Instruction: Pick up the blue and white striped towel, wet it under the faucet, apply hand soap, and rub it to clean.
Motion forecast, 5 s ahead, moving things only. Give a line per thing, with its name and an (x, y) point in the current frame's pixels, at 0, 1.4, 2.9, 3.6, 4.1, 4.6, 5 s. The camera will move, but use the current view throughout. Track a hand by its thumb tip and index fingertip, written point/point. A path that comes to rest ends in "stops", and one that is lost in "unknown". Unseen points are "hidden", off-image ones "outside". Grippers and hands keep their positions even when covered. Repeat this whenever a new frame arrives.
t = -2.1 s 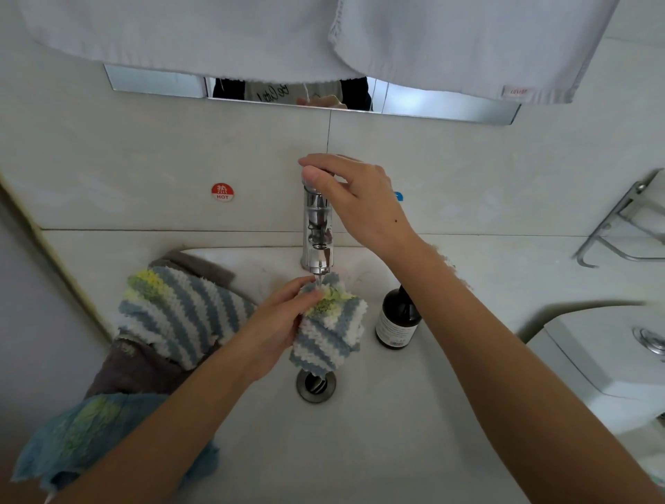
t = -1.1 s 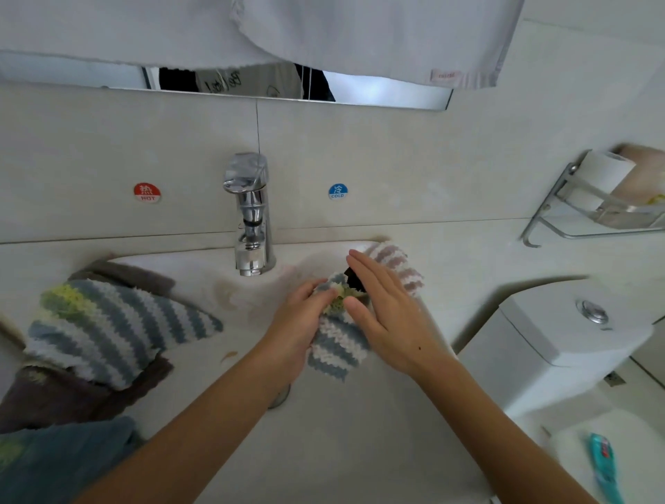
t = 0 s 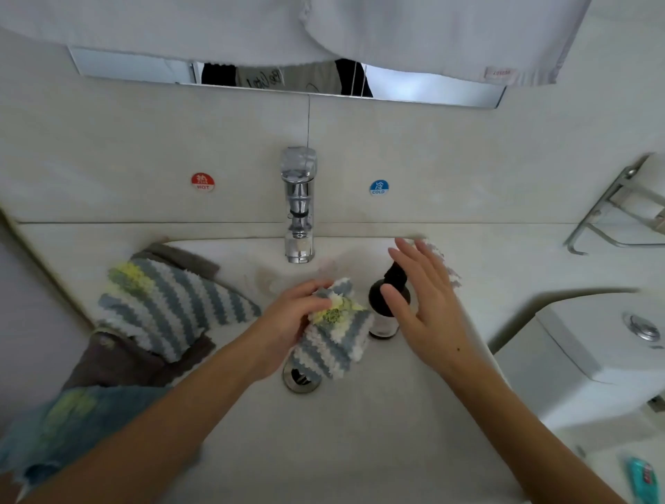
blue and white striped towel: (332, 330) (302, 314) (304, 322) (320, 319) (308, 324) (321, 319) (307, 320)
left hand: (333, 303)/(345, 285) (299, 298)/(278, 303) (295, 273)/(309, 298) (306, 284)/(323, 310) (297, 275)/(309, 302) (304, 283)/(315, 311) (295, 271)/(307, 301)
right hand: (390, 281)/(389, 244) (339, 281)/(338, 287) (308, 275)/(307, 311) (319, 264)/(323, 296) (311, 283)/(308, 319) (322, 274)/(323, 304) (310, 281)/(300, 318)

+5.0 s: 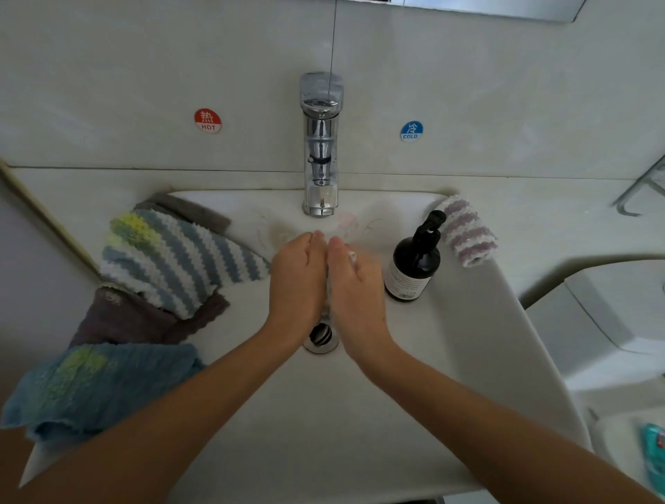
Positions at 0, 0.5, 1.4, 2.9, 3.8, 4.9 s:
blue and white striped towel: (328, 281) (302, 269) (314, 265) (342, 276) (307, 251) (322, 252)
left hand: (315, 225)/(329, 259) (305, 249)/(299, 258) (318, 237)/(316, 252) (327, 246)/(342, 280) (298, 210)/(306, 236) (315, 252)/(310, 239)
right hand: (332, 237)/(322, 278) (327, 239)/(329, 259) (328, 259)/(343, 256) (335, 239)/(340, 266) (329, 238)/(349, 245) (331, 242)/(342, 228)

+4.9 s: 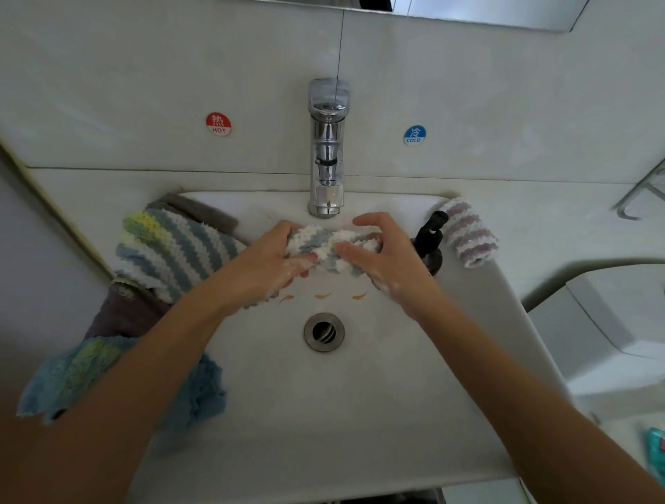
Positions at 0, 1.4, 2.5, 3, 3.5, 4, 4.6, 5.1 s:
blue and white striped towel: (326, 250) (341, 274) (358, 266) (337, 265) (350, 265) (346, 258) (327, 252) (325, 264)
left hand: (320, 251)/(315, 239) (334, 250)/(336, 271) (343, 242)/(352, 270) (324, 228)/(334, 258) (336, 251)/(343, 278) (328, 247)/(343, 272) (323, 242)/(317, 250) (318, 270)/(309, 263)
right hand: (336, 241)/(346, 228) (331, 228)/(336, 259) (351, 227)/(352, 254) (346, 254)/(338, 274) (351, 229)/(350, 260) (356, 243)/(349, 269) (339, 236)/(352, 245) (347, 272)/(356, 270)

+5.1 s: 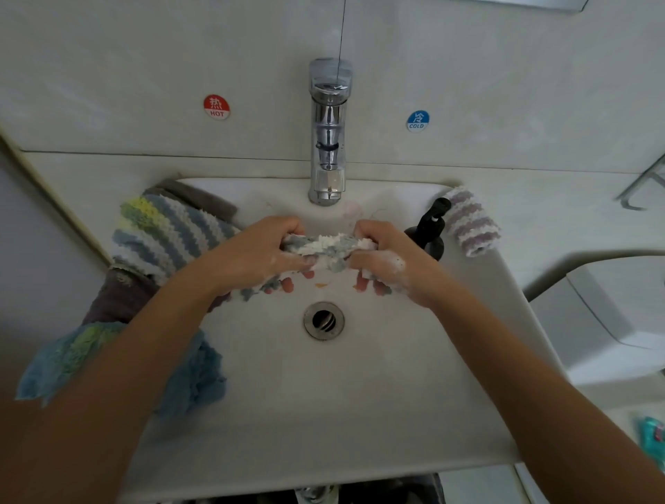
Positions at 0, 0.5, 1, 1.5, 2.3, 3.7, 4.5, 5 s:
blue and white striped towel: (326, 251) (339, 247) (346, 254) (333, 257) (352, 259) (341, 250) (324, 237) (329, 229)
left hand: (319, 258)/(309, 251) (335, 219)/(323, 245) (329, 223)/(333, 259) (316, 224)/(326, 253) (339, 247)/(349, 280) (332, 231)/(336, 261) (307, 239)/(304, 232) (305, 210)/(293, 234)
right hand: (349, 260)/(357, 257) (344, 212)/(373, 242) (351, 214)/(346, 254) (336, 231)/(332, 266) (349, 220)/(360, 247) (347, 209)/(349, 249) (337, 244)/(345, 223) (354, 216)/(345, 224)

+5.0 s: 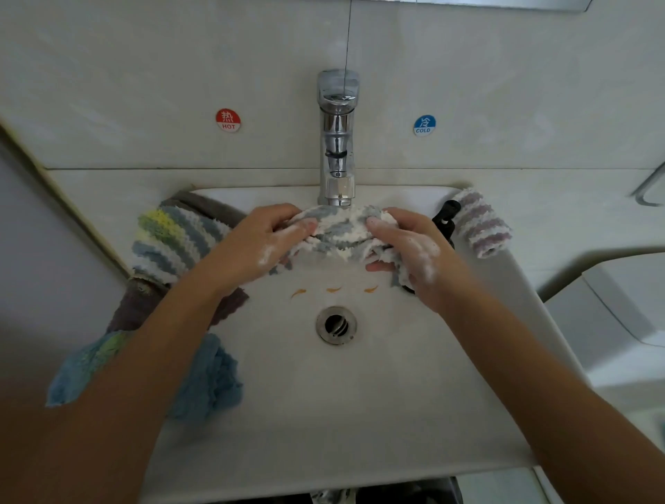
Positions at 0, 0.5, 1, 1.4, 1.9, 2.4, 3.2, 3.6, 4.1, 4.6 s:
blue and white striped towel: (339, 235) (358, 254) (346, 250) (347, 255) (372, 262) (345, 261) (358, 260) (381, 264) (350, 268) (356, 265)
left hand: (315, 217)/(304, 240) (355, 225)/(350, 262) (323, 209)/(345, 237) (327, 218)/(346, 249) (352, 244)/(367, 280) (329, 228)/(342, 255) (345, 246)/(354, 278) (369, 247)/(374, 287) (335, 235)/(344, 265) (343, 244)/(347, 279)
right hand: (364, 221)/(355, 229) (361, 206)/(359, 243) (347, 231)/(342, 265) (347, 231)/(349, 267) (369, 213)/(373, 248) (347, 242)/(350, 246) (352, 216)/(360, 256) (372, 225)/(373, 256) (351, 236)/(346, 270) (348, 232)/(353, 270)

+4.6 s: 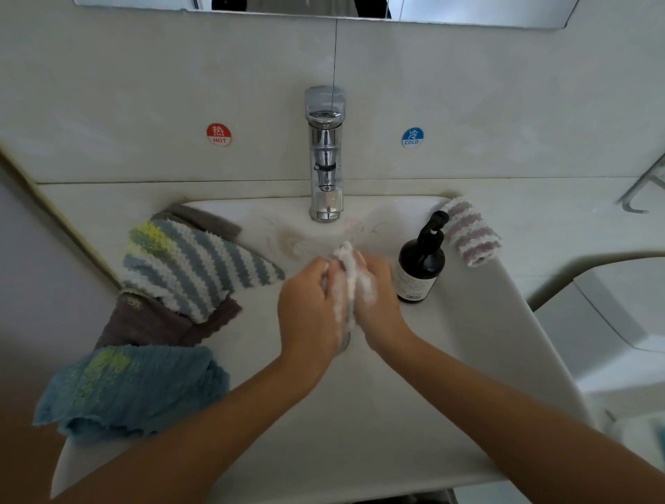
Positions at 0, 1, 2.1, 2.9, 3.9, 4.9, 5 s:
blue and white striped towel: (347, 276) (318, 262) (339, 277) (330, 284) (355, 279) (347, 268) (362, 272)
left hand: (334, 256)/(339, 291) (282, 218)/(279, 245) (327, 233)/(337, 260) (325, 259)/(326, 275) (335, 258)/(344, 285) (330, 238)/(333, 262) (347, 246)/(347, 268)
right hand: (339, 244)/(344, 282) (324, 267)/(331, 262) (343, 255)/(332, 278) (340, 258)/(325, 278) (347, 251)/(350, 267) (340, 254)/(337, 269) (353, 255)/(352, 270)

